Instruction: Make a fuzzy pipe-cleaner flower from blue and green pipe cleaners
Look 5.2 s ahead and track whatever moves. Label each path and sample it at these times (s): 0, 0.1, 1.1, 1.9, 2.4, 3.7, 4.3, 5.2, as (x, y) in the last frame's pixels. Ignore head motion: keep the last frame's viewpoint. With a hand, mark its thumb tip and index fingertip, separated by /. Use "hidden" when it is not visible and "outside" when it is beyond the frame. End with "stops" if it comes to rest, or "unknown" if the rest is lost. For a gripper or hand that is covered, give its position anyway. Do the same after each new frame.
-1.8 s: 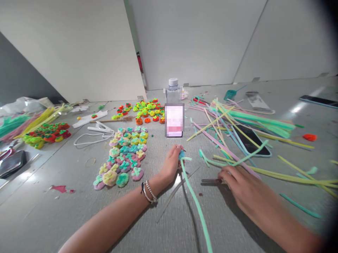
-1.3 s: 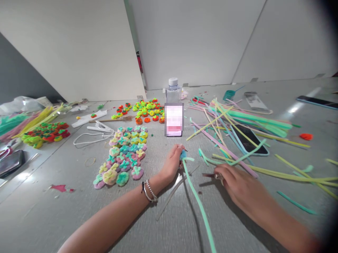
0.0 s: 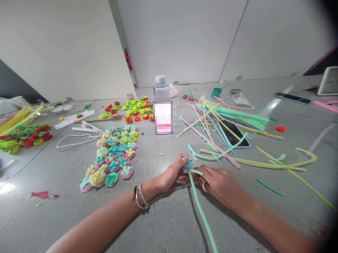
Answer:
blue pipe-cleaner flower: (187, 166) (188, 166) (187, 164) (189, 167) (188, 167) (190, 160) (182, 151) (182, 149)
mint green pipe cleaner: (200, 209) (204, 211) (228, 213) (201, 211) (199, 210) (200, 127) (183, 124) (184, 123)
scissors with cream handles: (200, 181) (200, 181) (201, 175) (200, 179) (203, 176) (206, 155) stops
long translucent glue stick: (172, 191) (172, 191) (175, 190) (178, 190) (182, 198) (176, 197) stops
left hand: (190, 157)/(187, 163) (190, 157)/(187, 163) (191, 156)/(190, 163) (192, 160)/(189, 164) (190, 157)/(189, 162) (194, 162)/(191, 153) (187, 154)/(180, 143) (183, 149)/(182, 150)
right hand: (199, 175)/(194, 174) (198, 175)/(194, 173) (202, 171)/(193, 169) (197, 175)/(194, 173) (200, 172)/(196, 172) (192, 170)/(189, 155) (181, 159)/(179, 147) (181, 153)/(179, 144)

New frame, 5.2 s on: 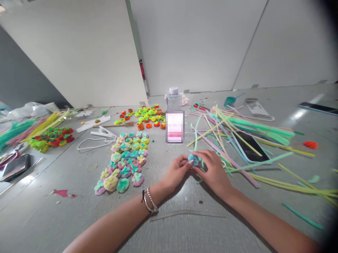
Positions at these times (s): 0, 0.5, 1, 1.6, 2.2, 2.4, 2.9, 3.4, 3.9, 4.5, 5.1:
blue pipe-cleaner flower: (193, 160) (193, 161) (197, 162) (199, 166) (198, 166) (197, 166) (195, 164) stops
mint green pipe cleaner: (196, 134) (199, 131) (192, 127) (210, 124) (205, 127) (205, 128) (207, 128) (217, 132) (228, 142) (231, 144) (230, 147)
left hand: (195, 161)/(194, 161) (196, 162)/(198, 163) (202, 168)/(201, 165) (198, 165)/(204, 169) (197, 165)/(198, 168) (197, 164)/(198, 167) (195, 162)/(198, 165) (198, 165)/(200, 165) (197, 164)/(200, 164) (193, 160)/(197, 164) (192, 158)/(196, 164)

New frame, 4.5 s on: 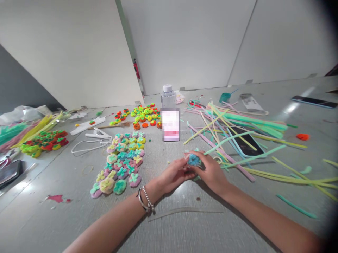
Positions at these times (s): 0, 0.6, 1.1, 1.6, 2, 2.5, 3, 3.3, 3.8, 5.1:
blue pipe-cleaner flower: (194, 160) (192, 160) (193, 161) (192, 161) (192, 161) (192, 161) (190, 161) (190, 161) (190, 161) (179, 152)
mint green pipe cleaner: (226, 140) (225, 143) (226, 143) (225, 144) (224, 143) (223, 142) (223, 141) (222, 141) (223, 141) (208, 149)
left hand: (190, 158)/(194, 161) (189, 156)/(193, 162) (191, 159)/(194, 163) (189, 155)/(192, 162) (191, 158)/(195, 161) (189, 156)/(193, 157) (188, 155)/(191, 159) (187, 153)/(192, 158) (190, 156)/(191, 159) (181, 151)/(180, 152)

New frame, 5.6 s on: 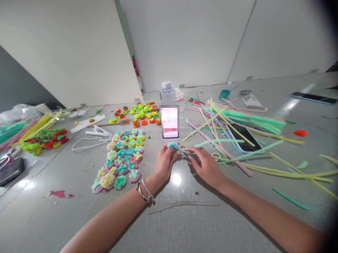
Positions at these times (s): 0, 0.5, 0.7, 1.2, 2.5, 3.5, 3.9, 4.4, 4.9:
blue pipe-cleaner flower: (173, 146) (174, 147) (180, 149) (177, 147) (180, 152) (171, 154) (172, 155) (182, 156) (181, 155)
mint green pipe cleaner: (209, 142) (197, 154) (196, 171) (193, 168) (186, 163) (187, 171) (189, 181) (187, 168) (187, 170)
left hand: (176, 146)/(174, 145) (177, 146)/(175, 146) (182, 148)/(178, 146) (179, 146)/(178, 147) (182, 151)/(180, 149) (173, 143)/(176, 152) (176, 147)/(179, 152) (179, 149)/(180, 150) (180, 146)/(180, 151)
right hand: (191, 157)/(185, 150) (210, 142)/(208, 142) (197, 151)/(194, 152) (198, 151)/(197, 138) (186, 164)/(194, 176) (190, 168)/(193, 177) (188, 184)/(186, 185) (188, 163)/(189, 166) (189, 162)/(191, 169)

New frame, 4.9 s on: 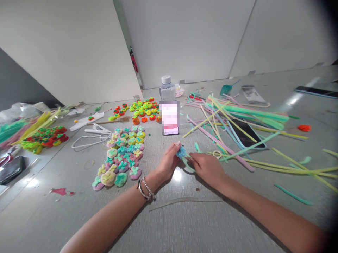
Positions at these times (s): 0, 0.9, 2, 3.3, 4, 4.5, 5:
blue pipe-cleaner flower: (181, 152) (177, 150) (186, 156) (190, 156) (191, 162) (195, 162) (194, 163)
mint green pipe cleaner: (187, 167) (186, 165) (192, 171) (197, 171) (174, 144) stops
left hand: (180, 143)/(180, 148) (177, 140)/(177, 147) (186, 146)/(189, 150) (188, 150)/(194, 149) (157, 124)/(162, 125) (156, 124)/(161, 125) (154, 123)/(158, 125)
right hand: (189, 159)/(191, 165) (187, 160)/(190, 168) (190, 156)/(191, 158) (188, 156)/(184, 153) (187, 163)/(186, 163) (192, 161)/(191, 164) (192, 163)/(191, 166)

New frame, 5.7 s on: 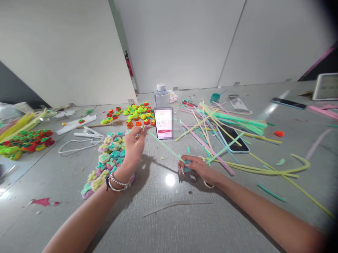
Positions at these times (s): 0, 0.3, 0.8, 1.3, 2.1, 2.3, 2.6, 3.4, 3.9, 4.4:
blue pipe-cleaner flower: (187, 167) (182, 164) (181, 157) (180, 154) (178, 154) (181, 158) (183, 160) (179, 157) stops
mint green pipe cleaner: (166, 147) (172, 139) (207, 178) (213, 168) (159, 175) (215, 166) (177, 187) (189, 193) (192, 188) (190, 193)
left hand: (147, 127)/(150, 131) (156, 129)/(158, 125) (187, 164)/(186, 155) (182, 156)/(183, 153) (179, 154)/(182, 154) (185, 160)/(188, 161) (183, 160)/(187, 161) (180, 156)/(183, 154) (181, 158)/(183, 153) (183, 161)/(184, 153)
right hand: (184, 166)/(183, 170) (182, 160)/(179, 164) (183, 157)/(183, 157) (192, 151)/(189, 153) (179, 164)/(178, 148) (180, 164)/(176, 151) (181, 164)/(179, 155) (185, 163)/(178, 152) (182, 158)/(179, 153) (183, 160)/(180, 153)

